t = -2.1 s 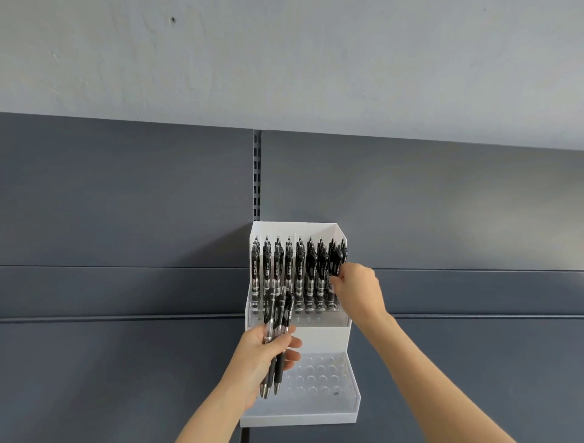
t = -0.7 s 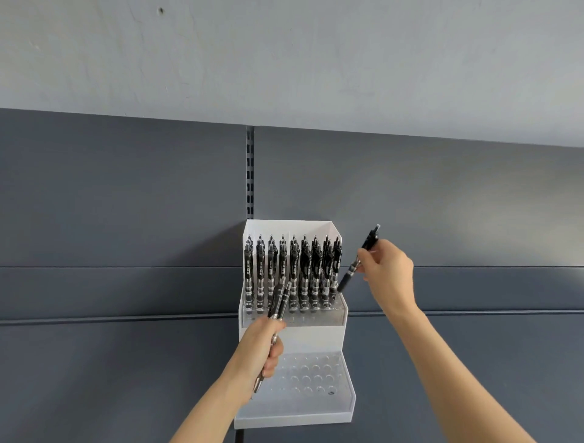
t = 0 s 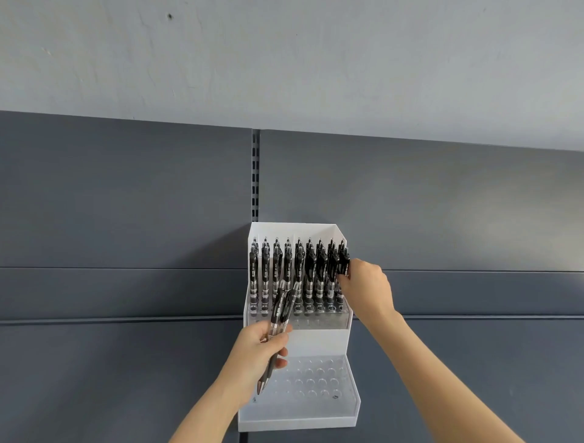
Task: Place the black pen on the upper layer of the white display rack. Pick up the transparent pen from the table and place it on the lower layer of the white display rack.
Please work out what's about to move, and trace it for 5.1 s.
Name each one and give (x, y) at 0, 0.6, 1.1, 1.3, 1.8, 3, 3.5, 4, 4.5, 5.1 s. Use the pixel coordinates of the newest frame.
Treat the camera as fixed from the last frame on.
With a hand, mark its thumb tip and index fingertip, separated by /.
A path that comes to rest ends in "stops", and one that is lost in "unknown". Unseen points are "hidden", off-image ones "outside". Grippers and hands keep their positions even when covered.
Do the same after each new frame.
black pen: (281, 331) (272, 336) (277, 322) (287, 319) (287, 275) (266, 282) (262, 283) hidden hidden hidden
black pen: (272, 340) (262, 339) (244, 328) (243, 329) (235, 274) (254, 281) (251, 283) hidden hidden hidden
left hand: (284, 333)/(293, 330) (281, 329)/(289, 328) (260, 313)/(267, 323) (257, 311)/(258, 317) (236, 277)/(241, 269) (252, 286)/(258, 288) (303, 351)/(304, 330) (511, 393)/(490, 368) outside outside
right hand: (349, 274)/(355, 283) (290, 301)/(285, 309) (286, 298)/(286, 312) (288, 294)/(275, 298) (292, 262)/(293, 270) (266, 281)/(271, 279) (365, 346)/(362, 327) (580, 417)/(565, 375) outside outside

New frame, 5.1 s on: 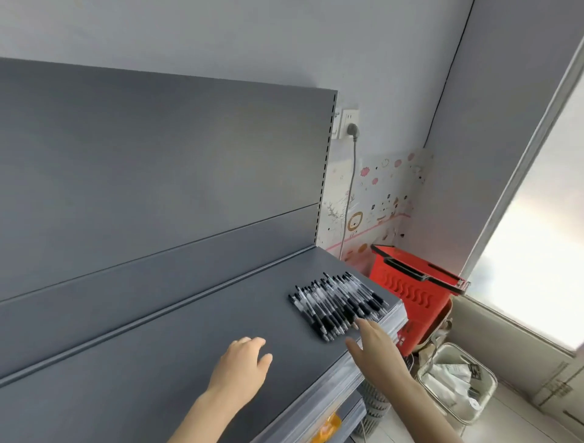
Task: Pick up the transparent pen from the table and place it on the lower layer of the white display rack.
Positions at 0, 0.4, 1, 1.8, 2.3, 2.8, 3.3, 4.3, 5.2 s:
transparent pen with black grip: hidden hidden hidden (349, 278) (313, 297) outside outside hidden hidden
transparent pen with black grip: hidden hidden hidden (344, 284) (307, 302) outside outside hidden hidden
transparent pen with black grip: hidden hidden hidden (284, 312) (251, 344) outside hidden hidden hidden
transparent pen with black grip: hidden hidden hidden (283, 320) (253, 363) outside hidden hidden hidden
left hand: (268, 344)/(265, 331) (305, 314)/(298, 319) (316, 309)/(313, 307) (286, 321)/(289, 320) (258, 348)/(258, 331) outside unknown
right hand: (345, 335)/(353, 324) (354, 295)/(362, 295) (343, 291)/(339, 288) (341, 284)/(356, 284) (302, 301)/(314, 301) outside outside unknown

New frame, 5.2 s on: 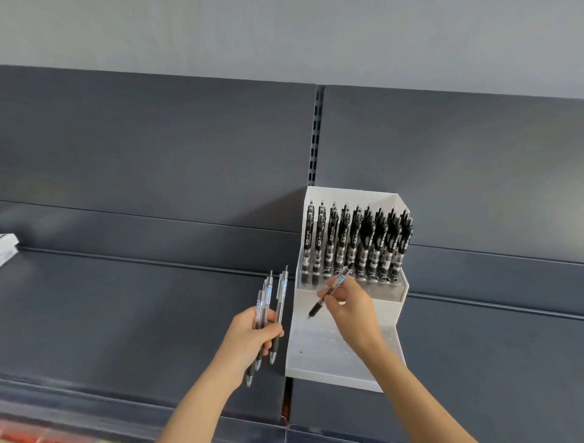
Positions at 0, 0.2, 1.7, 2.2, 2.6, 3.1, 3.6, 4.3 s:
transparent pen with black grip: (328, 292) (318, 293) hidden (302, 305) stops
transparent pen with black grip: (279, 313) (277, 315) (294, 314) (324, 294) (312, 307) stops
transparent pen with black grip: (265, 319) (262, 321) (276, 322) (268, 320) (271, 322) (285, 321) (342, 290) (325, 307)
transparent pen with black grip: (255, 335) (254, 336) (264, 336) (260, 338) (260, 338) (272, 336) (264, 327) (275, 326)
left hand: (276, 328)/(279, 323) (274, 328)/(278, 323) (287, 326)/(294, 322) (271, 324)/(281, 313) (275, 327)/(276, 322) (288, 327)/(295, 321) (273, 307)/(284, 300) (277, 322)/(284, 315)
right hand: (329, 293)/(325, 288) (319, 296)/(312, 287) (294, 301)/(290, 311) (327, 287)/(325, 294) (315, 297)/(315, 302) (309, 298)/(304, 301) (352, 279)/(348, 284) (328, 298)/(326, 299)

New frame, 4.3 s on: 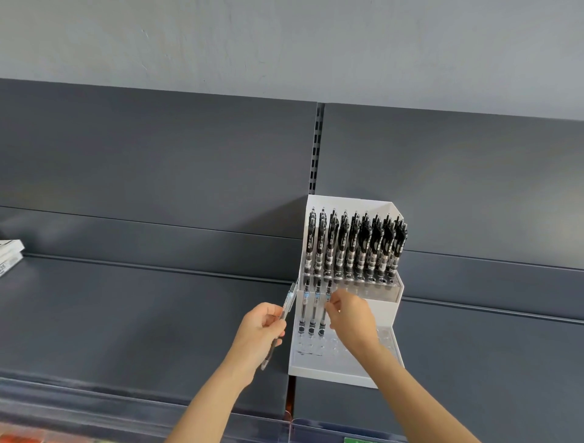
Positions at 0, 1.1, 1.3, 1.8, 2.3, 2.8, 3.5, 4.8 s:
transparent pen with black grip: (280, 324) (350, 293) (336, 309) stops
left hand: (281, 321)/(288, 314) (320, 347)/(319, 321) (318, 346)/(319, 322) (318, 344)/(320, 321) (443, 373)/(429, 341) outside outside outside
right hand: (329, 299)/(327, 301) (356, 284)/(353, 291) (338, 300)/(338, 306) (343, 307)/(342, 301) (510, 394)/(506, 362) outside outside outside

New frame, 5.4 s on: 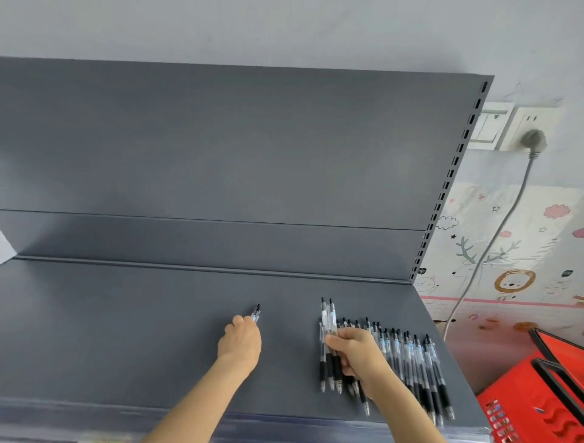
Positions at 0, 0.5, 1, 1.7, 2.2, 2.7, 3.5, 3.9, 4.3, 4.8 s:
transparent pen with black grip: (335, 344) (233, 329) outside outside outside outside outside stops
transparent pen with black grip: (327, 343) (220, 328) outside outside outside outside outside outside outside outside
transparent pen with black grip: (250, 336) (165, 343) outside outside outside outside outside outside stops
transparent pen with black grip: (245, 342) (159, 348) outside outside outside outside outside outside stops
left hand: (242, 337)/(247, 322) (165, 338)/(176, 333) outside outside outside outside outside outside outside outside
right hand: (326, 341)/(338, 350) (222, 324)/(227, 333) outside outside outside outside outside outside outside outside

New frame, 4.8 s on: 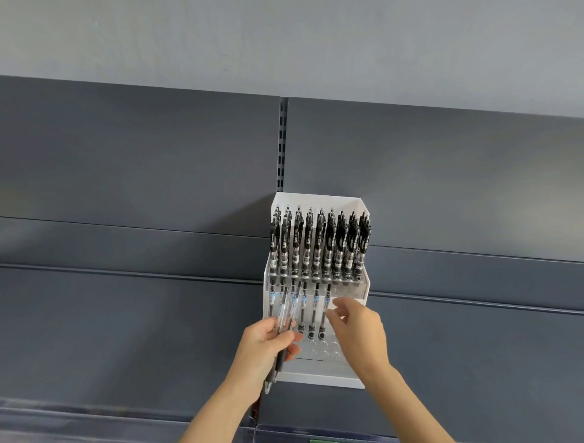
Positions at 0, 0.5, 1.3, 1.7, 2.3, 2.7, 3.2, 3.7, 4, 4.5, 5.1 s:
transparent pen with black grip: (287, 329) (321, 326) (353, 295) (335, 313) (335, 313) (336, 313) (336, 313) (336, 313) (336, 313) hidden hidden
transparent pen with black grip: (277, 339) (298, 339) (291, 327) (289, 329) (326, 336) (365, 295) (348, 315) (342, 312) (342, 312) hidden hidden
left hand: (291, 334)/(297, 325) (312, 334)/(321, 329) (303, 322)/(312, 324) (291, 327)/(299, 320) (330, 334)/(330, 323) (330, 347)/(322, 325) (328, 347)/(321, 329) (349, 337)/(342, 341) (483, 388)/(468, 360) outside outside
right hand: (330, 306)/(330, 299) (329, 309)/(327, 315) (356, 285)/(358, 283) (337, 300)/(338, 295) (326, 314)/(332, 333) (369, 283)/(368, 294) (350, 304)/(358, 321) (436, 362)/(429, 361) (560, 419)/(552, 388) outside outside

